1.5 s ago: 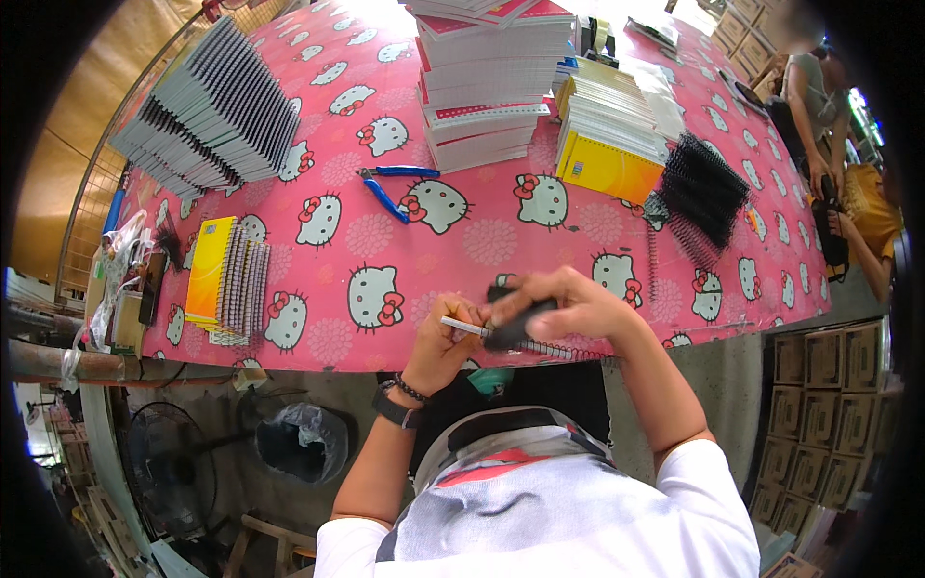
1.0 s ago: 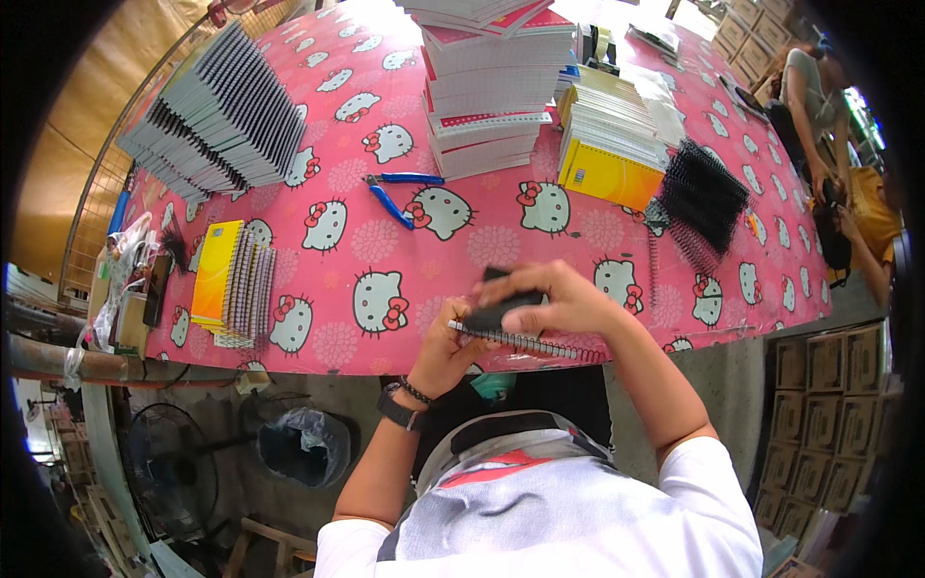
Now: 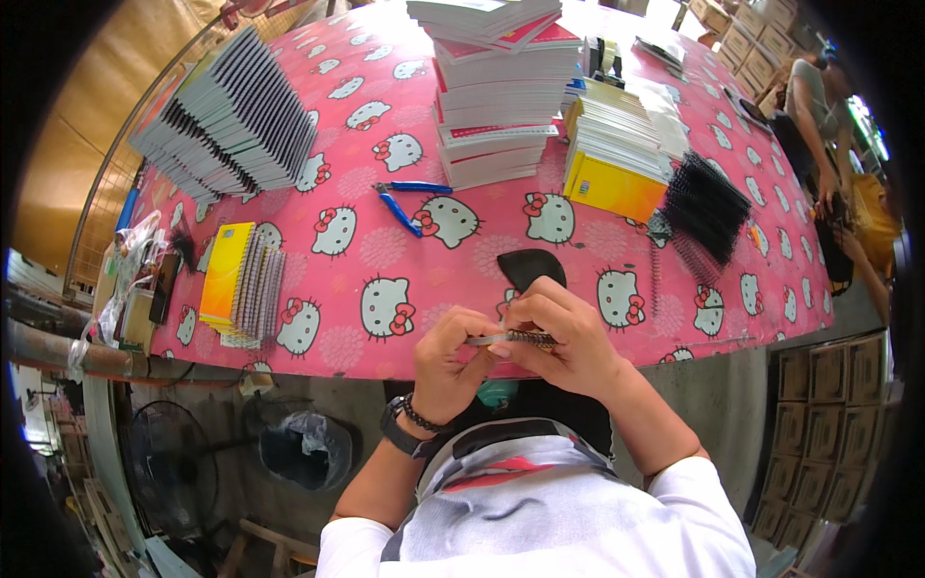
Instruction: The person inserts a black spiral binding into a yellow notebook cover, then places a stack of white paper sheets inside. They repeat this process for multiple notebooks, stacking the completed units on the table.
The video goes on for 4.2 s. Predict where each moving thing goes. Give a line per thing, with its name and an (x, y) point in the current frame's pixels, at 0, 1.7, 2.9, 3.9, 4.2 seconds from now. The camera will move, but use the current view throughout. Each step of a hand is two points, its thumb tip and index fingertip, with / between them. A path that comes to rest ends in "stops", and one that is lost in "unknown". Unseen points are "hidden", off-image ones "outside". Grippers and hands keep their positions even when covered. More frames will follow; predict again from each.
yellow notebook: (494, 341) (224, 271) stops
yellow notebook: (613, 188) (509, 344) (507, 315) (512, 308) (511, 306)
left hand: (506, 347)/(495, 331) (419, 288)/(381, 239) (468, 311)/(484, 290) (475, 300)/(493, 279) (475, 298)/(489, 278)
right hand: (499, 352)/(510, 323) (543, 326)/(545, 302) (589, 230)/(596, 217) (590, 473)/(578, 452) (593, 495)/(589, 469)

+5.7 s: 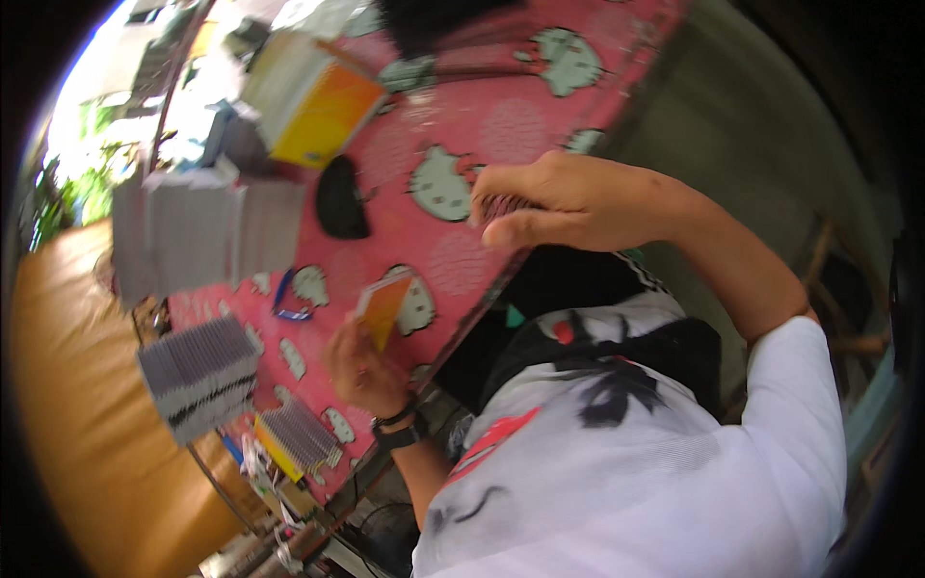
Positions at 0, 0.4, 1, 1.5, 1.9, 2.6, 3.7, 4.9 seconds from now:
black rubber pad: (341, 198) (341, 198) (341, 198) (341, 198) (348, 197) (400, 196) (408, 308) (362, 310)
yellow notebook: (383, 308) (400, 306) (400, 310) (394, 325) (385, 326) (387, 330) (411, 333) (408, 294)
black spiral coil: (503, 208) (429, 273) (438, 279) (476, 274) (481, 267) (480, 281) (457, 313) hidden
left hand: (362, 332)/(351, 316) (389, 321)/(376, 307) (402, 319)/(385, 309) (441, 311)/(424, 293) (446, 312)/(429, 297) (448, 317)/(429, 303) (435, 327)/(415, 324) (404, 302)/(370, 300)
right hand: (488, 245)/(489, 225) (417, 276)/(397, 267) (428, 290)/(410, 279) (414, 254)/(386, 236) (389, 216)/(373, 214) (399, 170)/(390, 158) (453, 317)/(437, 297) (375, 298)/(375, 285)

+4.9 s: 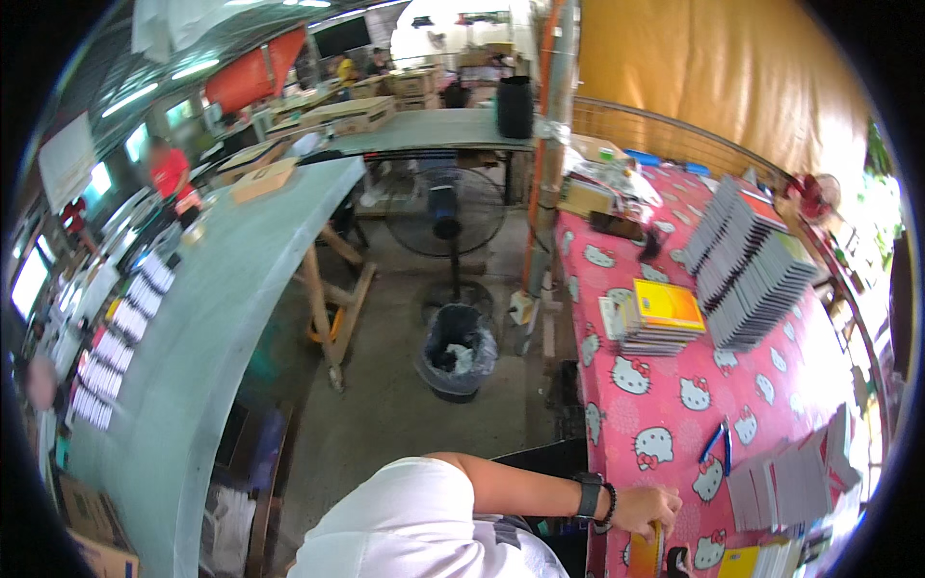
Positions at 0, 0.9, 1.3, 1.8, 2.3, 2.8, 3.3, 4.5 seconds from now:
black rubber pad: (676, 562) (677, 561) (671, 557) (699, 563) stops
yellow notebook: (646, 553) (643, 552) (643, 566) (659, 559) (661, 533) (676, 419) (671, 319) (687, 316)
yellow notebook: (739, 564) (739, 564) (739, 564) (739, 564) (739, 564) (739, 564) (739, 564) (630, 527)
black spiral coil: hidden (656, 554) (647, 576) (676, 543) (675, 531) (691, 418) (670, 335) hidden
left hand: (645, 543)/(669, 534) (647, 555)/(661, 533) (637, 560)/(655, 544) (661, 551)/(675, 540) (668, 520)/(673, 514) (702, 369)/(695, 378) (688, 340)/(704, 286) (649, 506)/(659, 500)
right hand: (668, 547)/(668, 533) (679, 577)/(681, 557) (661, 571)/(668, 565) (671, 552)/(690, 541) (671, 521)/(685, 527) (693, 544)/(719, 539) outside (644, 575)/(661, 568)

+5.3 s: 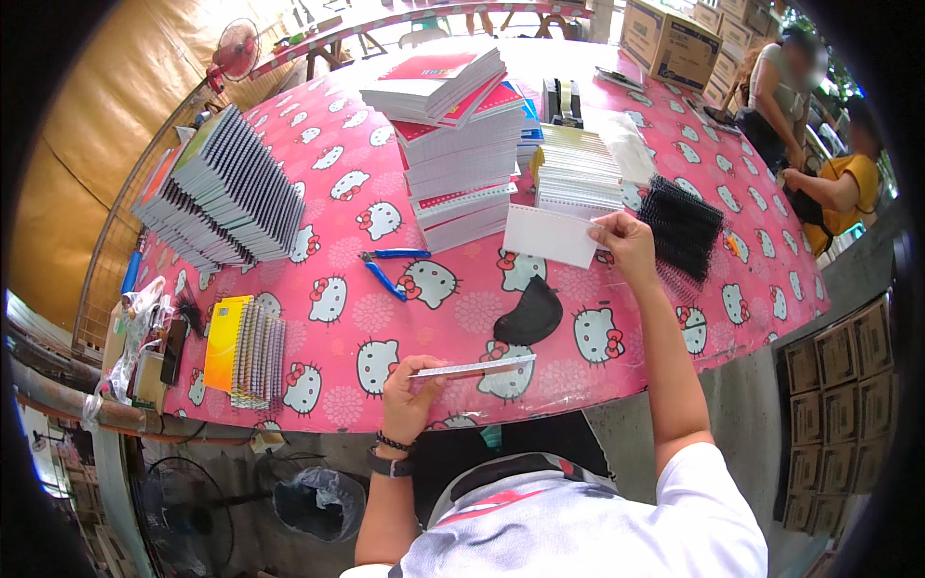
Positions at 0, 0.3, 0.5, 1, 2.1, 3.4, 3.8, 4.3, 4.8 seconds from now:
yellow notebook: (471, 368) (467, 357) (462, 347) (454, 354) (452, 370) (473, 371) (472, 373) (475, 376) (456, 382)
black spiral coil: hidden hidden hidden hidden hidden (643, 276) (566, 352) (543, 370) (530, 384)
white punched paper sheets: (551, 236) (495, 324) (520, 354) (513, 343) hidden hidden hidden hidden hidden
yellow cover sheet: hidden hidden hidden (487, 315) (578, 220) hidden hidden hidden hidden
left hand: (442, 376)/(437, 366) (433, 361)/(426, 345) (435, 354)/(436, 330) (428, 362)/(422, 341) (426, 380)/(406, 360) (466, 386)/(487, 365) (482, 378)/(489, 361) (483, 381)/(486, 368) (505, 393)/(510, 372)
right hand: (591, 234)/(596, 228) (553, 311)/(560, 299) (547, 341)/(530, 318) (528, 320)/(526, 310) (615, 225)/(616, 220) (636, 269)/(637, 260) (557, 363)/(545, 344) (543, 373)/(530, 363) (536, 387)/(527, 356)

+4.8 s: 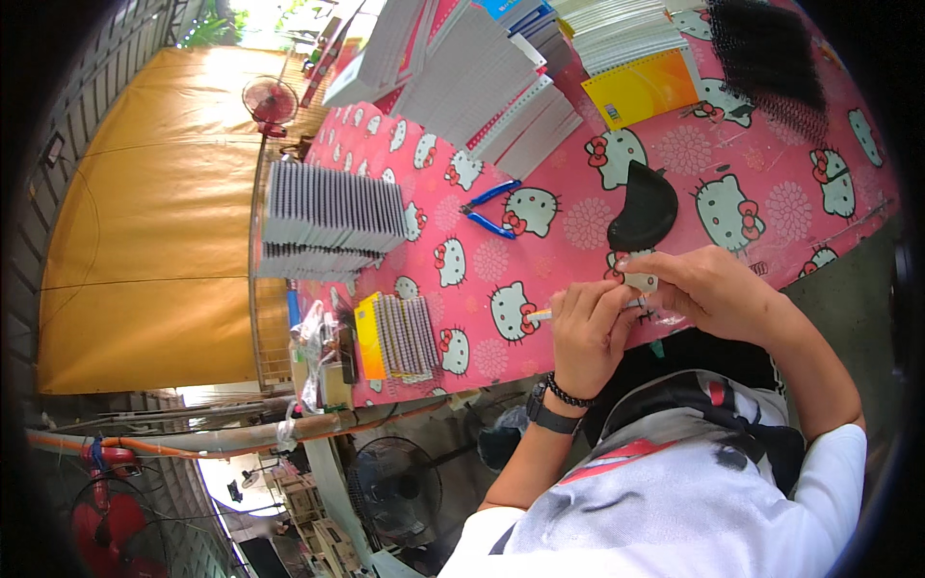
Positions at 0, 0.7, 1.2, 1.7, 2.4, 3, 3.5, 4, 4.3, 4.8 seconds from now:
black rubber pad: (645, 208) (645, 208) (626, 230) (641, 290) (627, 295) (604, 314) (590, 284) (631, 198) stops
yellow notebook: (587, 309) (592, 307) (588, 314) (605, 315) (590, 319) (586, 308) (583, 306) (593, 295) (592, 300) (589, 311)
black spiral coil: (653, 301) (711, 296) (690, 314) (687, 317) (665, 322) (684, 320) (662, 309) (607, 272) (606, 289) (601, 296)
left hand: (636, 312)/(632, 289) (637, 313)/(633, 293) (624, 323)/(609, 306) (631, 330)/(611, 305) (601, 321)/(569, 310) (613, 320)/(584, 305) (613, 313)/(584, 300) (593, 288)/(578, 275) (594, 299)/(581, 286) (591, 307)/(574, 297)
right hand: (663, 302)/(641, 268) (669, 236)/(653, 166) (640, 275)/(630, 222) (670, 336)/(643, 314) (632, 315)/(622, 293) (621, 315)/(604, 291) (611, 313)/(595, 275) (599, 298)/(585, 267) (582, 317)/(575, 285) (581, 322)/(581, 291)

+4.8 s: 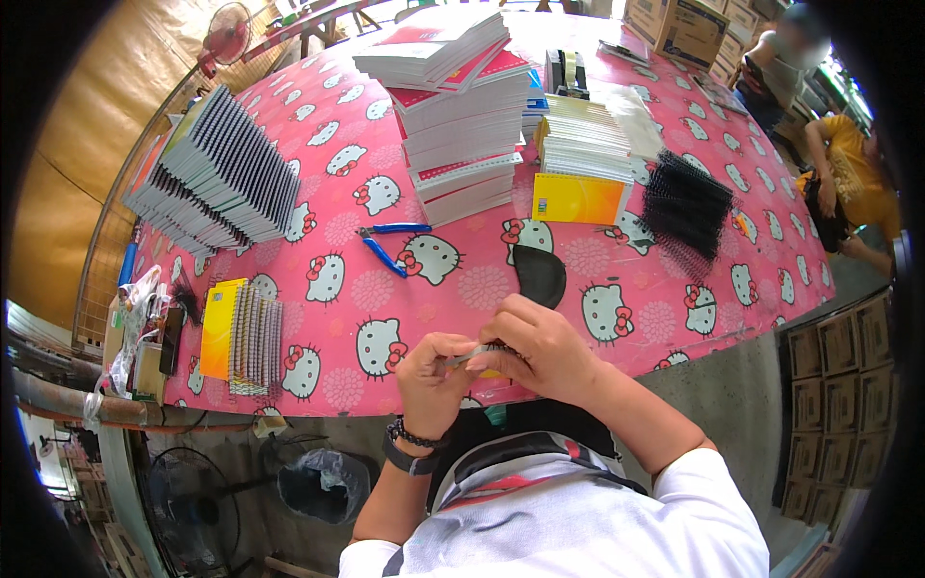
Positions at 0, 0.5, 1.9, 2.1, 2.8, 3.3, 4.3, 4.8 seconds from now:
yellow notebook: (484, 360) (272, 310) (214, 324) stops
yellow notebook: (578, 198) (578, 198) (472, 351) (474, 363) (451, 347) (472, 340) (470, 346) (468, 350)
black spiral coil: (494, 350) (259, 282) (231, 326) (231, 326) hidden hidden hidden hidden
yellow cover sheet: hidden hidden hidden hidden (548, 243) (576, 199) stops
left hand: (480, 358)/(467, 346) (221, 336)/(226, 327) (445, 355)/(439, 343) (444, 352)/(445, 336) (419, 351)/(413, 336) (443, 338)/(434, 324) (463, 352)/(455, 320) (468, 362)/(486, 339)
right hand: (476, 368)/(484, 340) (554, 308)/(552, 267) (530, 366)/(516, 341) (534, 370)/(512, 337) (601, 239)/(599, 228) (564, 289)/(580, 257) (496, 323)/(496, 301) (645, 246)/(656, 235)

